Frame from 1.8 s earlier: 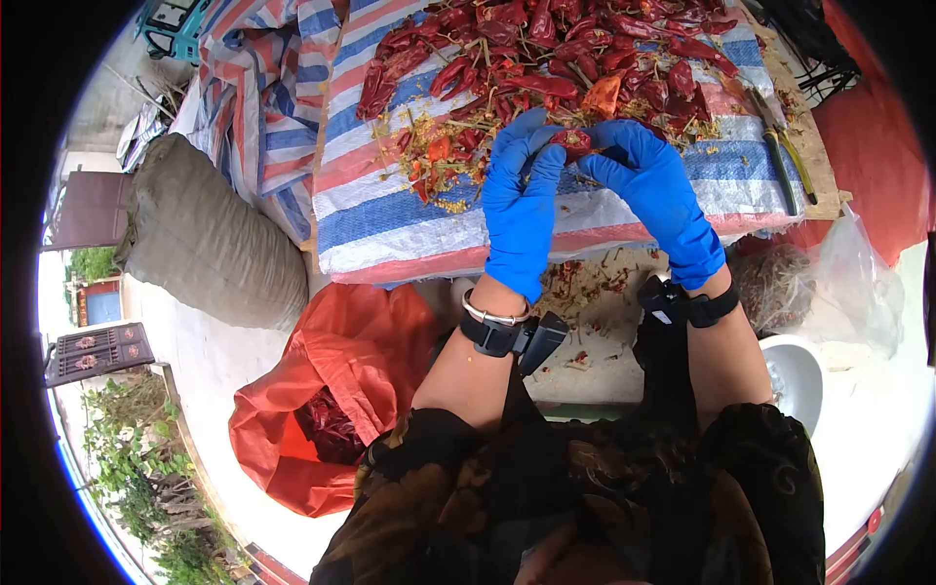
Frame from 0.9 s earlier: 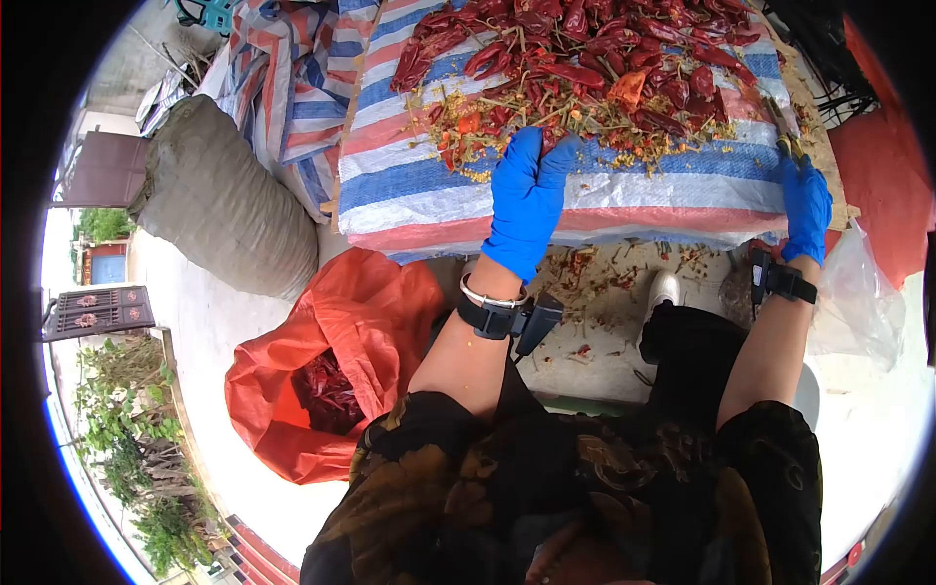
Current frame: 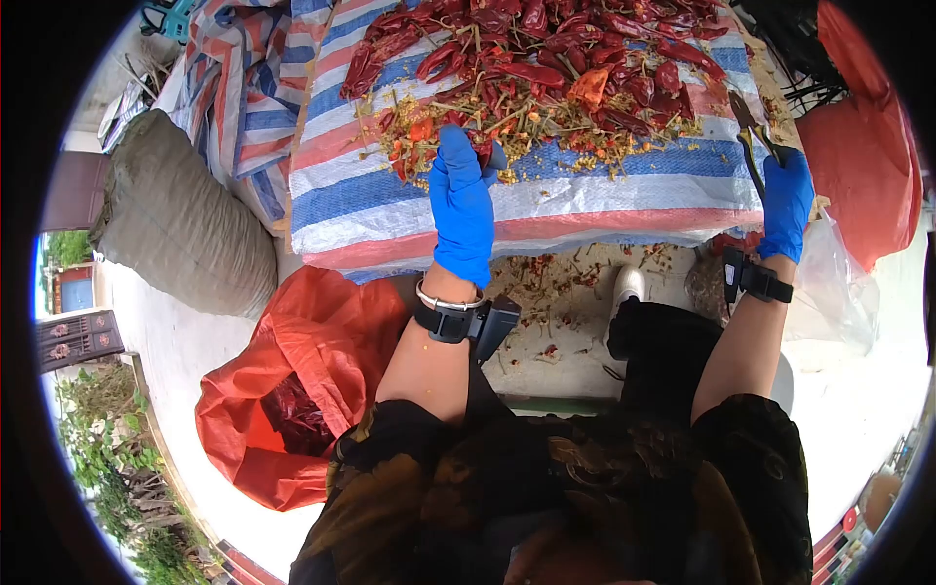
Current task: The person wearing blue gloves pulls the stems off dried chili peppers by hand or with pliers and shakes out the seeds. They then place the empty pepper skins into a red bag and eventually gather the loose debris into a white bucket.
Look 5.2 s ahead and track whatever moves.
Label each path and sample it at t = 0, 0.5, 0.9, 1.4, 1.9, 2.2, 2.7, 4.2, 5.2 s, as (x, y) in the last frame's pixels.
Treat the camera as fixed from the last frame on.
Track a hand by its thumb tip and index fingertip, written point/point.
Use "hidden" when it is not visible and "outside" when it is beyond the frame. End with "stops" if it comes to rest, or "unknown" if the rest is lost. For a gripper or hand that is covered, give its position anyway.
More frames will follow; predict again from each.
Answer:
yellow-handled pliers: (756, 137) (635, 101) (587, 144) (542, 216) (540, 229) (547, 236) (553, 238) (550, 223) (565, 234)
small dried red chili pepper: (484, 149) (483, 150) (480, 153) (466, 162) (466, 173) (479, 184) hidden hidden (481, 187)
left hand: (451, 133)/(488, 147) (450, 133)/(474, 135) (450, 128)/(468, 135) (432, 133)/(455, 141) (451, 145)/(459, 152) (477, 160)/(473, 152) (492, 173)/(494, 162) (485, 149)/(474, 162) (479, 150)/(482, 143)
right hand: (774, 158)/(781, 152) (663, 136)/(653, 119) (676, 188)/(570, 165) (567, 268)/(542, 254) (571, 276)/(543, 262) (576, 277)/(550, 261) (581, 269)/(559, 265) (562, 268)/(573, 256) (595, 263)/(591, 276)

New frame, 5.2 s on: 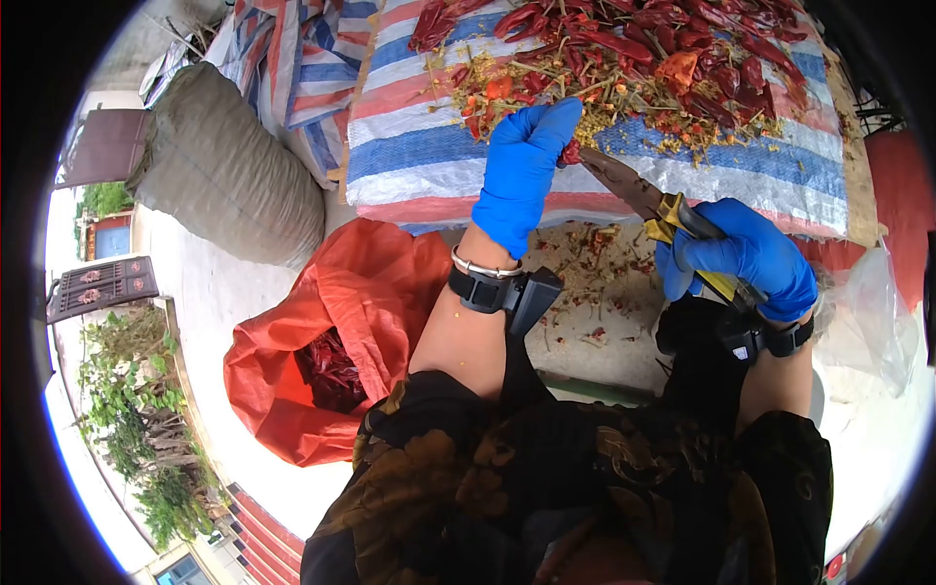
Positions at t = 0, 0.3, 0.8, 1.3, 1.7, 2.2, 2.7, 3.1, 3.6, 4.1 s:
yellow-handled pliers: (664, 215) (666, 205) (682, 177) (670, 189) (667, 195) (683, 202) (662, 199) (662, 198) (656, 188) (655, 184)
small dried red chili pepper: (567, 152) (570, 141) (581, 112) (586, 120) (588, 130) (545, 107) (579, 126) (573, 125) (546, 106) (560, 102)
left hand: (569, 113)/(572, 107) (552, 100)/(564, 109) (581, 121)/(582, 108) (576, 127)/(586, 108) (574, 132)/(592, 117) (545, 112)/(547, 92) (571, 127)/(581, 116) (561, 125)/(570, 116) (560, 109)/(563, 88) (539, 94)/(558, 75)
right hand: (686, 251)/(676, 264) (696, 243)/(682, 267) (701, 229)/(681, 228) (687, 239)/(664, 214) (686, 240)/(659, 216) (695, 235)/(681, 253) (690, 235)/(663, 258) (682, 228)/(676, 262) (693, 222)/(658, 258) (695, 220)/(661, 260)

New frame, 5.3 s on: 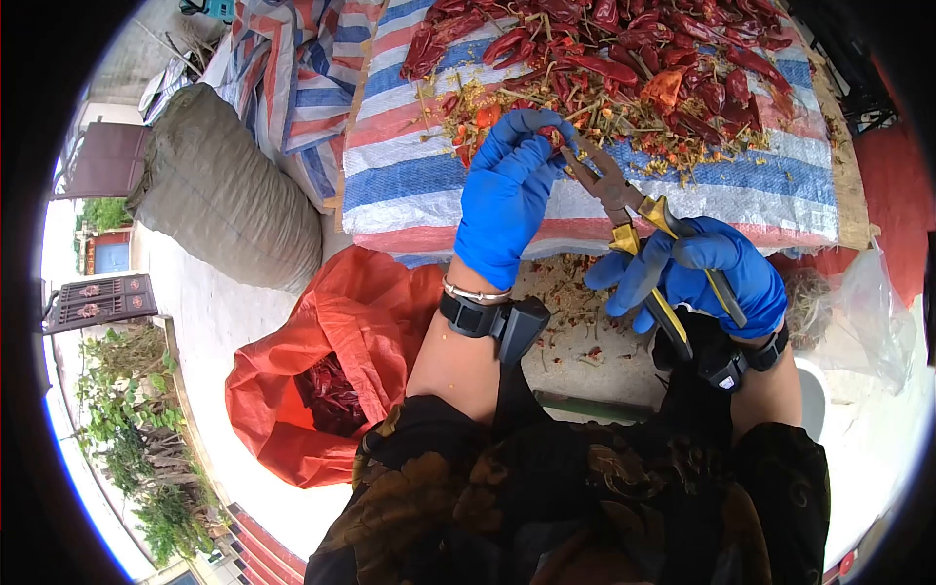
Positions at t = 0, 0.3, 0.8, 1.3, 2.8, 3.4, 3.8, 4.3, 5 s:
small dried red chili pepper: (553, 137) (555, 138) (559, 140) (558, 140) (558, 141) (550, 137) (531, 123) (560, 135) (505, 117)
left hand: (534, 144)/(542, 116) (541, 146)/(544, 119) (545, 147)/(552, 121) (548, 146)/(555, 125) (547, 140)/(559, 123) (531, 131)/(541, 120) (522, 122)/(534, 110) (547, 135)/(560, 122) (496, 118)/(505, 103)
right hand: (693, 247)/(628, 271) (687, 252)/(625, 263) (694, 242)/(631, 269) (682, 222)/(663, 286) (694, 218)/(655, 290) (681, 217)/(682, 292) (682, 236)/(633, 296) (684, 227)/(642, 287) (694, 231)/(686, 307)

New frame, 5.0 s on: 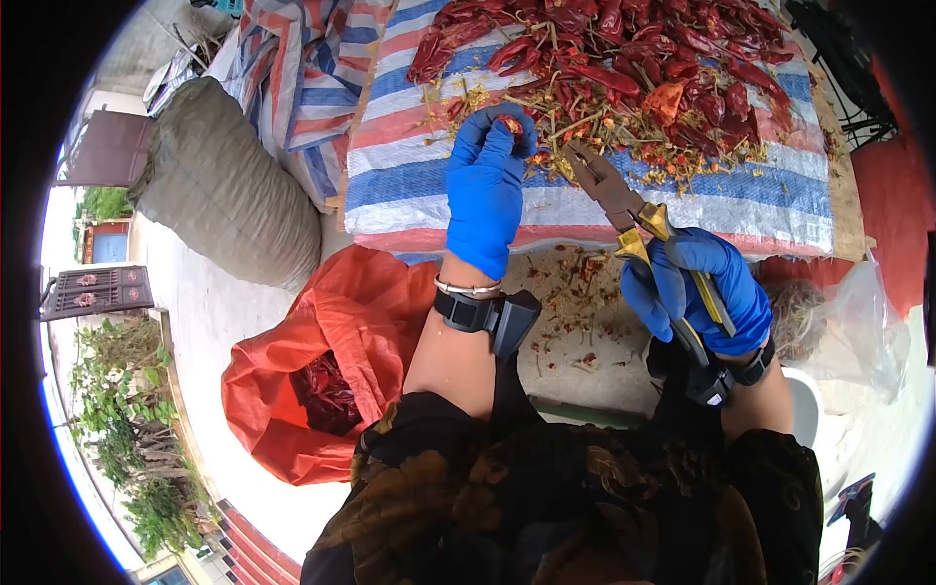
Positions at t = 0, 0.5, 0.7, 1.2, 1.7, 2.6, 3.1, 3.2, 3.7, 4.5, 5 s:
yellow-handled pliers: (639, 228) (624, 232) (625, 232) (627, 233) (623, 232) (618, 235) (626, 239) (630, 239) (715, 218) (829, 159) (827, 140)
small dried red chili pepper: (510, 124) (556, 145) (558, 147) (559, 154) (562, 151) (554, 150) (527, 142) (522, 140) (496, 134) (550, 134) (538, 135)
left hand: (502, 125)/(510, 111) (537, 131)/(558, 133) (540, 133)/(559, 137) (548, 141)/(563, 145) (550, 140)/(557, 142) (540, 136)/(544, 134) (569, 150)/(557, 148) (573, 152)/(560, 148) (486, 122)/(495, 122) (560, 130)/(577, 143) (553, 129)/(569, 139)
right hand: (689, 239)/(680, 312) (675, 250)/(628, 304) (673, 247)/(626, 301) (674, 240)/(630, 300) (654, 248)/(624, 294) (632, 262)/(613, 275) (629, 265)/(613, 280) (630, 268)/(616, 287) (704, 237)/(687, 271) (804, 177)/(821, 172) (790, 157)/(810, 142)

